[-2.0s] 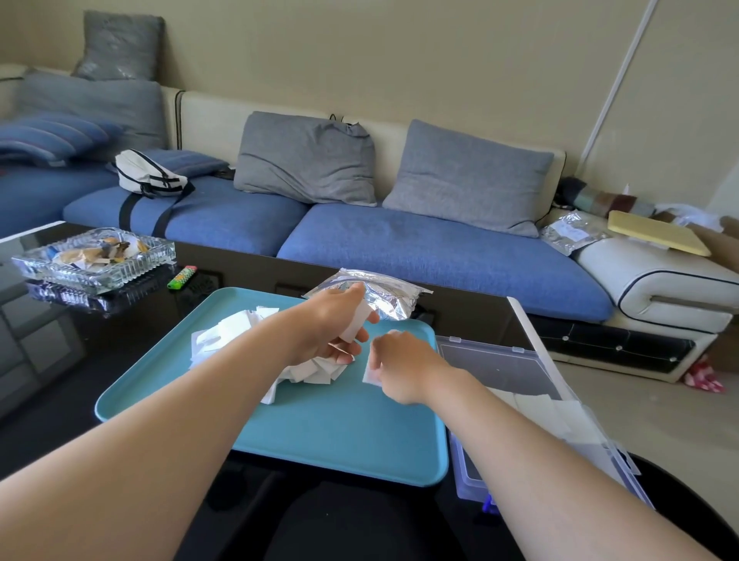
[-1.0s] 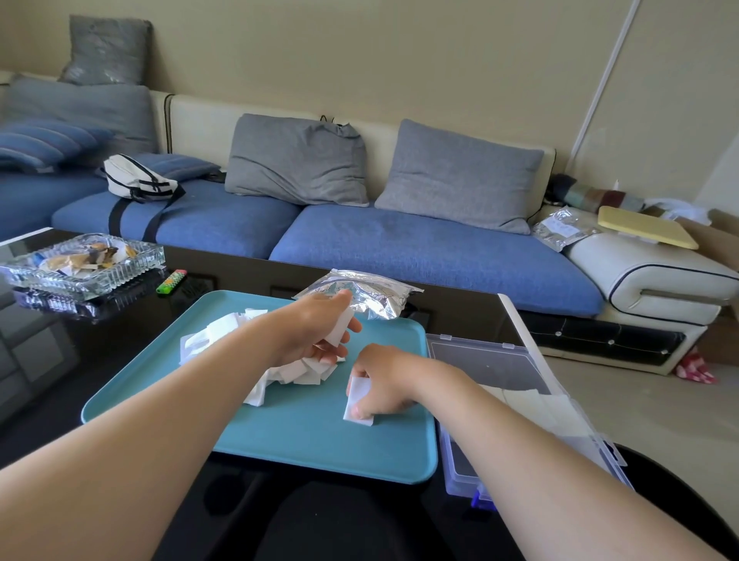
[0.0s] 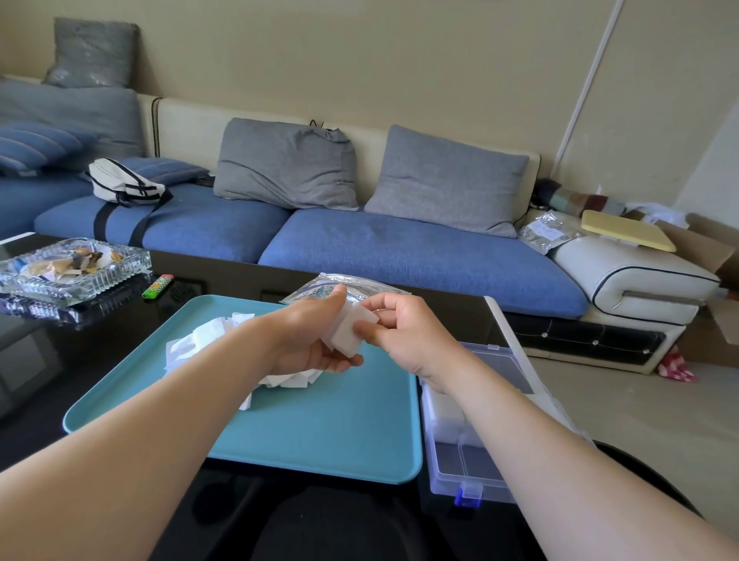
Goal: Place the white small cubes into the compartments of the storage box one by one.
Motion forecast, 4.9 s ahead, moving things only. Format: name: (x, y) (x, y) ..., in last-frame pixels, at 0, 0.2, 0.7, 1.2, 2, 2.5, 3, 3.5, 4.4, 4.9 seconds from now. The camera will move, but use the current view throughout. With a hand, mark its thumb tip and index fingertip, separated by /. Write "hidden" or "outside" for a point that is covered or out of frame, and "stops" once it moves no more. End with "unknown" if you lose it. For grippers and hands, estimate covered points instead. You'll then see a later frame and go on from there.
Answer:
stack of white square pads: (341, 326) (344, 326) (339, 320) (290, 292) (310, 318) (336, 335) (340, 342) (330, 349) (283, 294) (288, 295)
white square pad: hidden hidden hidden (314, 352) (342, 347) (340, 333) hidden hidden hidden hidden
left hand: (344, 286)/(369, 325) (345, 286)/(377, 337) (358, 280)/(367, 319) (301, 300)/(288, 301) (303, 314)/(310, 313) (334, 318)/(355, 332) (336, 335)/(361, 338) (331, 340)/(350, 346) (266, 302)/(276, 304) (276, 303)/(286, 305)
right hand: (356, 326)/(356, 316) (353, 318)/(354, 312) (320, 342)/(344, 317) (337, 359)/(330, 339) (357, 340)/(339, 334) (352, 315)/(352, 309) (347, 316)/(340, 305) (310, 360)/(326, 331) (292, 365)/(294, 338) (338, 326)/(319, 324)

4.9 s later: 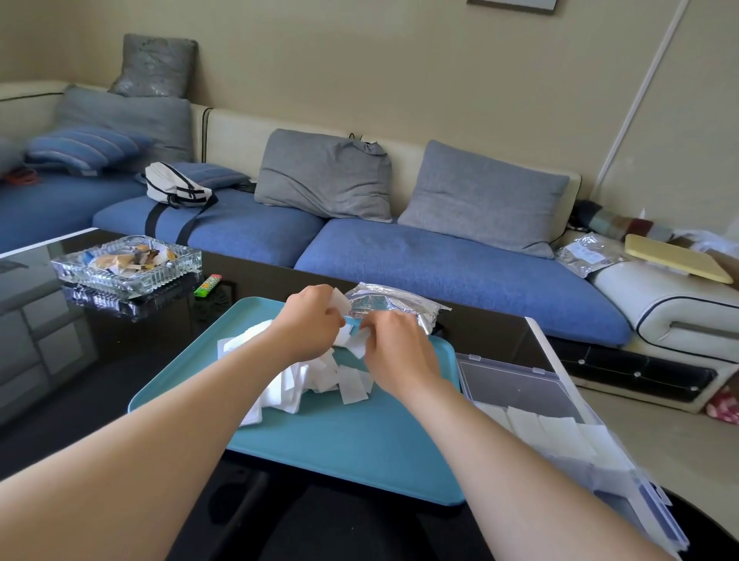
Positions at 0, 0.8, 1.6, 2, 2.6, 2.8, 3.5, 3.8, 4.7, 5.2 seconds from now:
stack of white square pads: (339, 303) (390, 335) (411, 337) (409, 352) (452, 346) (472, 368) (506, 475) (501, 486) stops
white square pad: (358, 342) (406, 323) hidden hidden hidden hidden hidden hidden hidden hidden
left hand: (328, 310)/(337, 313) (380, 338)/(409, 345) (407, 345)/(425, 349) (415, 347)/(430, 359) (447, 316)/(472, 341) (474, 328)/(499, 366) (494, 461)/(501, 426) (488, 459)/(499, 428) (338, 340)/(346, 332) (318, 334)/(305, 329)
right hand: (386, 338)/(366, 334) (410, 323)/(415, 314) (383, 356)/(407, 337) (393, 366)/(403, 334) (446, 352)/(444, 342) (477, 334)/(473, 346) (502, 467)/(508, 458) (504, 478)/(500, 462) (422, 406)/(421, 413) (322, 403)/(347, 371)

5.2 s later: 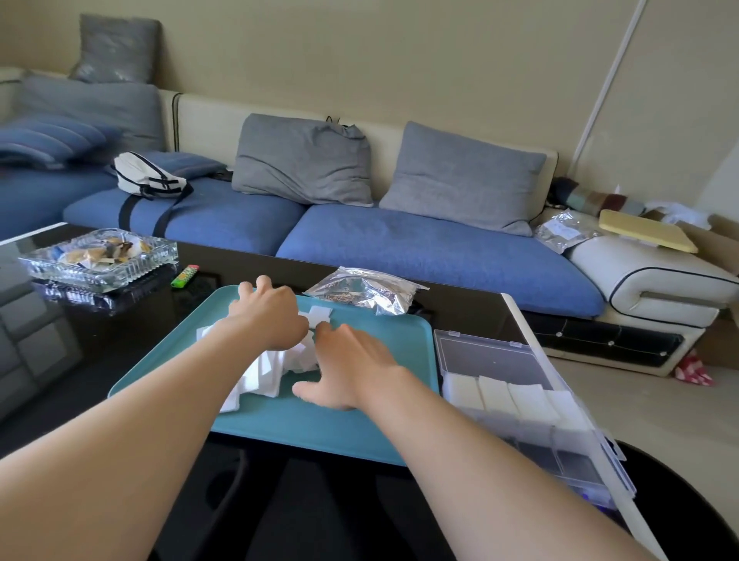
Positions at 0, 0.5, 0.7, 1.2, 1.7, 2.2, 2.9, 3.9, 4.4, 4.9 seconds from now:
pile of white square pads: (275, 361) (283, 363) (301, 361) (341, 369) stops
small bunch of white square pads: hidden hidden hidden hidden (393, 332) (386, 292) (393, 299) (399, 290) stops
left hand: (295, 317)/(282, 313) (314, 326)/(276, 335) (325, 311)/(297, 320) (351, 311)/(352, 321) (357, 335)/(353, 328) (359, 270)/(361, 276) (384, 271)/(386, 282) (386, 261)/(390, 282) (387, 296)/(399, 290) (381, 298)/(393, 287)
right hand: (300, 382)/(324, 351) (288, 373)/(307, 332) (314, 365)/(322, 317) (380, 322)/(381, 340) (407, 334)/(409, 351) (413, 300)/(400, 303) (399, 312)/(395, 299) (419, 295)/(412, 293) (407, 289)/(397, 291) (399, 292)/(400, 289)

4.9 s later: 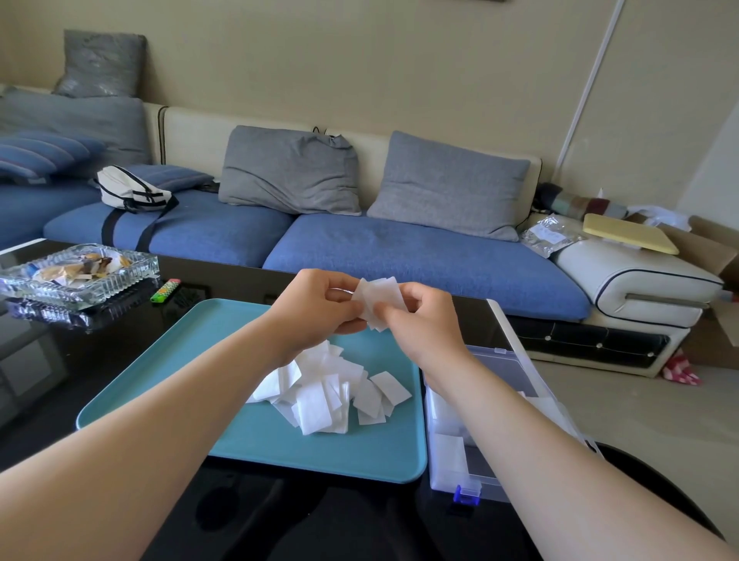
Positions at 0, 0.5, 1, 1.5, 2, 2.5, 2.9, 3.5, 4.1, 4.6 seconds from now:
small bunch of white square pads: (378, 301) (374, 299) (376, 307) (353, 317) (348, 324) (349, 319) (343, 317) (347, 315) (375, 315) (393, 334)
white square pad: (390, 387) (390, 387) (390, 387) (390, 387) (390, 387) (390, 387) (380, 382) (384, 325) (378, 313) hidden
left hand: (360, 309)/(371, 297) (345, 294)/(346, 289) (364, 303)/(375, 297) (361, 299)/(376, 304) (374, 314)/(381, 317) (373, 298)/(377, 317) (350, 294)/(350, 319) (348, 304)/(344, 302) (356, 312)/(381, 306) (376, 336)/(399, 327)
right hand: (377, 302)/(379, 299) (383, 292)/(382, 294) (367, 302)/(372, 302) (368, 306)/(371, 292) (333, 335)/(340, 298) (355, 324)/(350, 294) (380, 377)/(391, 370) (401, 324)/(396, 331) (391, 305)/(388, 301) (386, 370)/(380, 302)

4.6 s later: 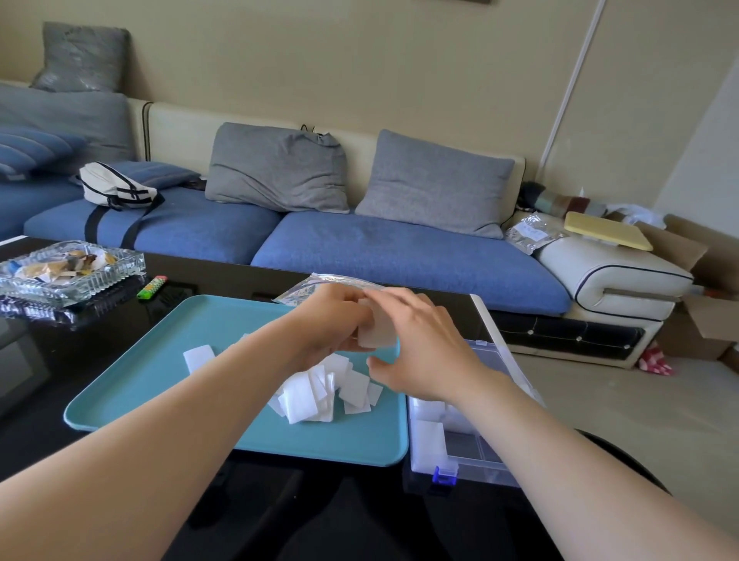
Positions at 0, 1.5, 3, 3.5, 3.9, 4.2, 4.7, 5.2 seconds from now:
small bunch of white square pads: (375, 325) (433, 440) stops
thin bunch of white square pads: hidden hidden (352, 368) (382, 321) (390, 314) (372, 311) (379, 299) (382, 299)
left hand: (359, 327)/(381, 319) (419, 455)/(429, 414) (337, 371)/(346, 357) (375, 313)/(371, 319) (379, 322)/(377, 330) (363, 313)/(362, 317) (365, 308)/(364, 302) (371, 299)/(376, 302)
right hand: (368, 360)/(363, 295) (434, 433)/(438, 423) (367, 380)/(361, 376) (368, 328)/(369, 315) (364, 326)/(375, 314) (387, 321)/(374, 320) (387, 300)/(389, 297) (389, 299)/(388, 290)

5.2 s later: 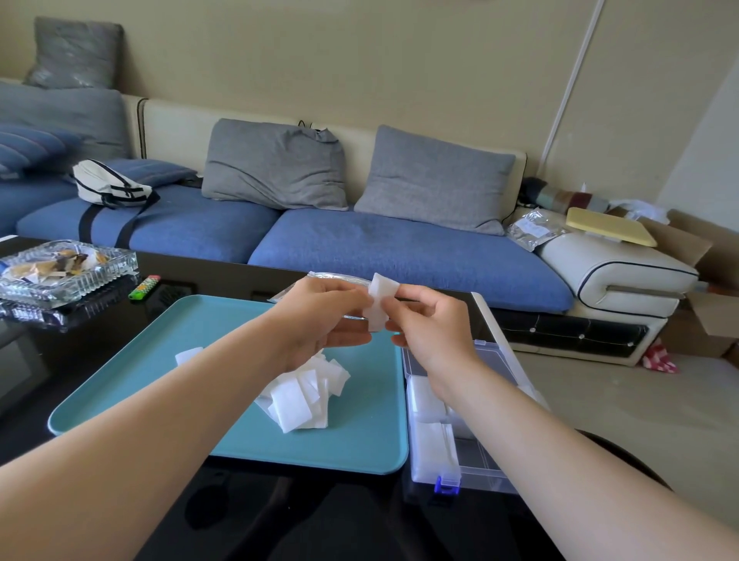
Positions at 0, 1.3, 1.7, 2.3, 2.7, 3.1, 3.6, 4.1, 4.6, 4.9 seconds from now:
thin bunch of white square pads: (380, 300) (367, 321) (364, 329) (392, 350) (438, 419) (439, 440) (434, 462) (434, 462) hidden hidden
small stack of white square pads: (294, 405) (294, 405) (294, 405) (294, 405) (294, 405) (294, 405) (294, 405) (297, 415) (286, 426) (287, 425)
left hand: (369, 300)/(374, 302) (372, 301)/(385, 305) (376, 315)/(391, 321) (387, 364)/(407, 368) (421, 426)/(425, 387) (421, 456)/(419, 409) (311, 387)/(336, 379) (285, 412)/(316, 384) (262, 396)/(292, 387) (266, 399)/(290, 394)
right hand: (387, 299)/(386, 289) (376, 298)/(378, 275) (353, 359)/(354, 296) (402, 336)/(391, 337) (452, 403)/(435, 398) (436, 427)/(433, 414) (429, 402)/(432, 409) (327, 404)/(341, 389) (274, 426)/(304, 405) (308, 432)/(319, 426)

